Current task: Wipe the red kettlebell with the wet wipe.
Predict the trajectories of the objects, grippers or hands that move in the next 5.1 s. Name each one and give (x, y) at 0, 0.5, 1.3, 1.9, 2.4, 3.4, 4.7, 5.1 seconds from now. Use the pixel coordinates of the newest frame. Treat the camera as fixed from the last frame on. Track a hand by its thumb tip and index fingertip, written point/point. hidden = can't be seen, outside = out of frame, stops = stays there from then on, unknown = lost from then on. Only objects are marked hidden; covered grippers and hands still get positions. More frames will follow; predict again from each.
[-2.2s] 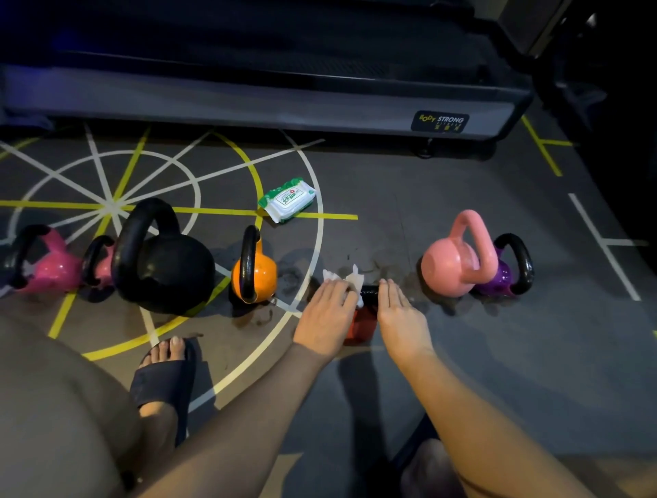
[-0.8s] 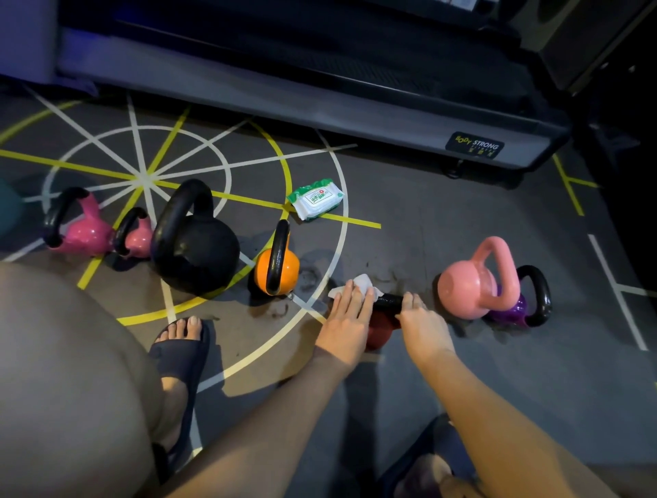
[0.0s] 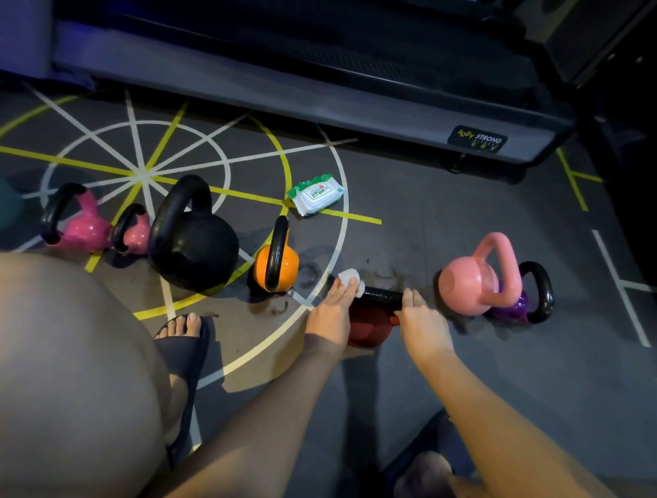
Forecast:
red kettlebell with black handle: (370, 316) (371, 316) (368, 315) (367, 312) (370, 315) (370, 315) (357, 307) (367, 320)
white wet wipe: (349, 280) (351, 287) (344, 288) (329, 317) (340, 290) (326, 283) (389, 292) (377, 294)
left hand: (337, 303)/(353, 272) (338, 335)/(354, 294) (329, 311)/(341, 276) (330, 331)/(331, 326) (335, 313)/(343, 279) (336, 309)/(346, 281) (401, 313)/(435, 279) (360, 299)/(370, 267)
right hand: (401, 312)/(410, 292) (402, 314)/(411, 292) (411, 316)/(413, 288) (407, 337)/(412, 307) (408, 329)/(412, 302) (402, 316)/(413, 293) (429, 323)/(435, 290) (386, 312)/(384, 285)

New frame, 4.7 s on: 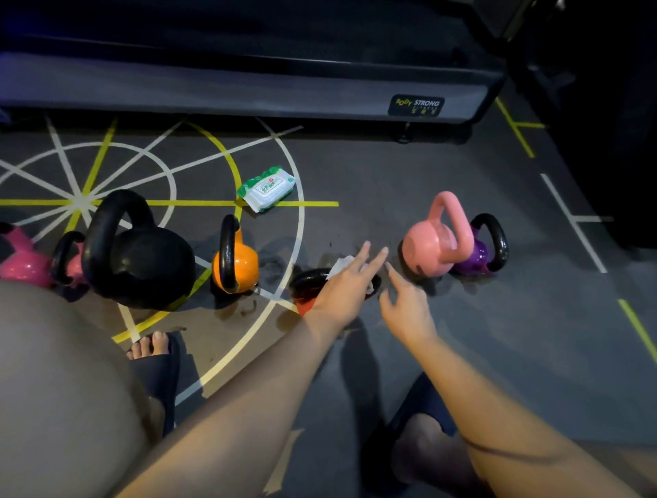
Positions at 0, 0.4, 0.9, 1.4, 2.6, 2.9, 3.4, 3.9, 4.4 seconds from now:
red kettlebell with black handle: (314, 290) (326, 300) (332, 299) (340, 296) (341, 298) (340, 297) (338, 299) (331, 302) (336, 298)
white wet wipe: (343, 268) (332, 273) (345, 270) (384, 278) (373, 268) (377, 285) (380, 273) (367, 273) (357, 267)
left hand: (359, 286)/(384, 247) (315, 281)/(319, 247) (331, 281)/(323, 261) (329, 280)/(324, 265) (329, 281)/(325, 272) (329, 281)/(326, 272) (330, 279)/(325, 267) (308, 291)/(295, 260) (331, 284)/(287, 261)
right hand: (387, 291)/(387, 257) (343, 289)/(338, 263) (361, 275)/(357, 265) (384, 291)/(372, 292) (385, 300)/(380, 270) (377, 309)/(376, 285) (384, 297)/(384, 270) (398, 272)/(386, 255) (376, 278)/(357, 266)

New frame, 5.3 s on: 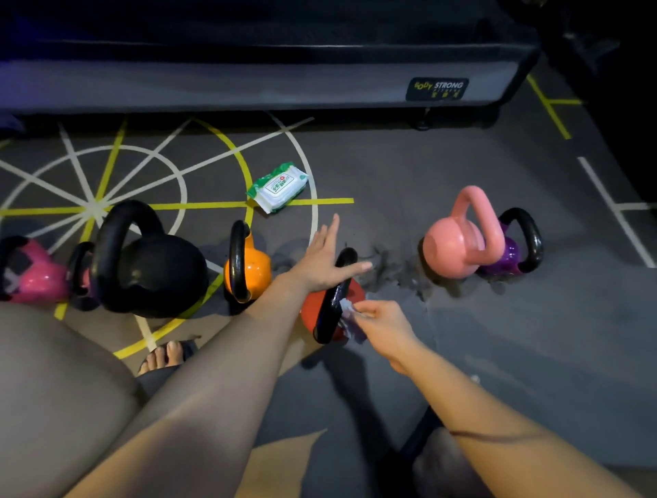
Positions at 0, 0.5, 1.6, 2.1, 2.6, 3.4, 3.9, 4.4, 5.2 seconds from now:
white wet wipe: (350, 316) (352, 311) (348, 326) (345, 331) (343, 326) (348, 316) (354, 307) (349, 311) (352, 303)
left hand: (370, 263)/(335, 214) (325, 294)/(322, 260) (329, 320)/(338, 278) stops
right hand: (350, 315)/(348, 323) (353, 313)/(360, 328) (348, 326)/(335, 307) (348, 340)/(336, 333) (346, 324)/(334, 333) (345, 310)/(331, 304) (351, 302)/(337, 293) (343, 314)/(331, 306) (351, 310)/(343, 297)

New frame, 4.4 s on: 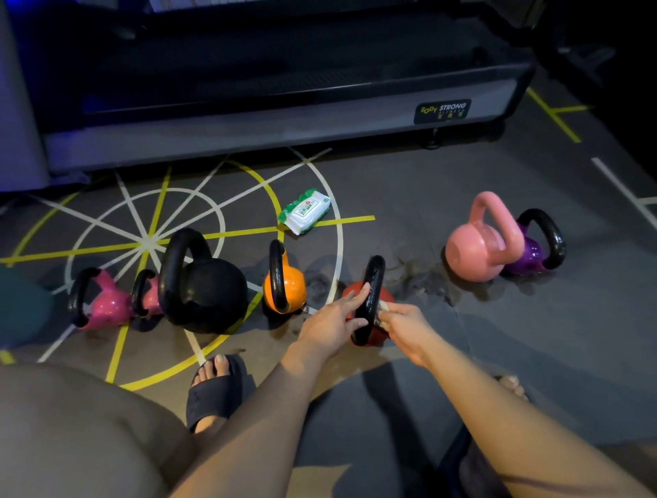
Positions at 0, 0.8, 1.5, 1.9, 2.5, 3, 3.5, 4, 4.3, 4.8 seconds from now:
red kettlebell with black handle: (369, 307) (368, 307) (369, 307) (371, 307) (370, 308) (371, 306) (371, 307) (353, 303) (355, 313) (354, 312)
white wet wipe: (382, 312) (384, 304) (382, 313) (385, 281) (382, 309) (387, 291) (382, 295) (351, 298) (368, 308) (366, 312)
left hand: (364, 319)/(369, 281) (364, 317)/(369, 280) (364, 319)/(367, 282) (380, 307)/(366, 282) (380, 310)/(361, 274) (379, 310)/(363, 271) (370, 309)/(365, 272) (331, 287)/(360, 265) (334, 299)/(363, 277) (367, 321)/(375, 334)
right hand: (377, 316)/(364, 308) (384, 311)/(375, 300) (382, 322)/(368, 309) (388, 291)/(382, 280) (374, 317)/(363, 309) (385, 293)/(377, 284) (381, 301)/(374, 293) (346, 299)/(344, 291) (366, 309)/(367, 298) (369, 314)/(368, 310)

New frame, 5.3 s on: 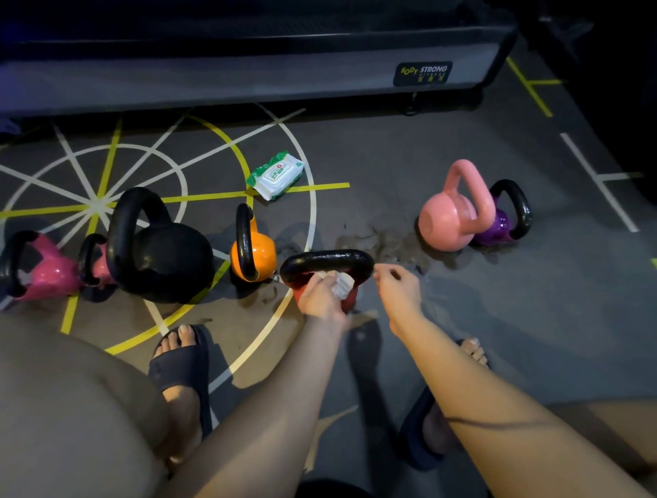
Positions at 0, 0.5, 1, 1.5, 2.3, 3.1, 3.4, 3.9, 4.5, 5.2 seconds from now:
white wet wipe: (340, 283) (351, 281) (356, 279) (359, 277) (340, 290) (354, 287) (352, 279) (349, 284) (357, 279) (305, 281)
left hand: (342, 279)/(338, 270) (345, 282)/(342, 262) (349, 284)/(348, 263) (361, 281)/(352, 256) (338, 290)/(340, 286) (347, 283)/(357, 284) (358, 281)/(359, 271) (348, 283)/(346, 279) (360, 280)/(359, 268) (303, 280)/(305, 274)
right hand: (379, 274)/(372, 266) (385, 260)/(363, 247) (395, 261)/(363, 245) (391, 267)/(362, 246) (389, 270)/(364, 245) (383, 268)/(365, 247) stops

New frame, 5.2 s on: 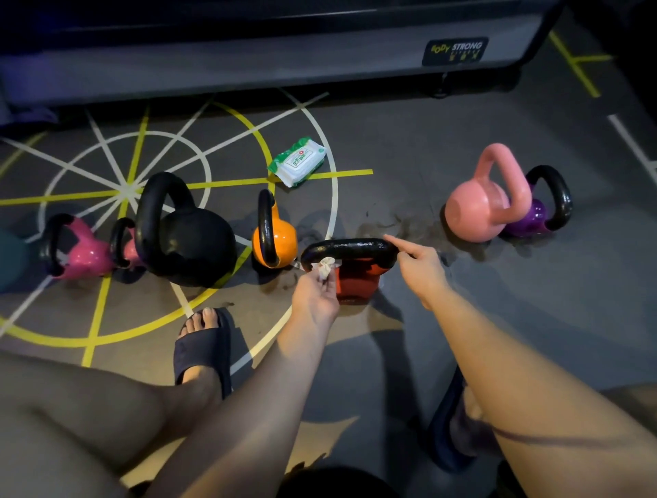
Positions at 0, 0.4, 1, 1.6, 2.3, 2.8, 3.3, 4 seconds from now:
white wet wipe: (325, 268) (366, 266) (368, 268) (381, 271) (342, 266) (327, 276) (342, 274) (326, 270)
left hand: (324, 267)/(326, 262) (369, 277)/(366, 262) (363, 274)/(366, 275) (373, 272)/(382, 273) (345, 272)/(341, 261) (326, 282)/(330, 273) (291, 270)/(290, 267) (302, 259)/(308, 238)
right hand: (408, 257)/(388, 236) (403, 264)/(390, 236) (407, 264)/(390, 239) (410, 263)/(393, 239) (401, 265)/(395, 250) (331, 288)/(329, 275) (353, 275)/(354, 268) (325, 269)/(324, 260)

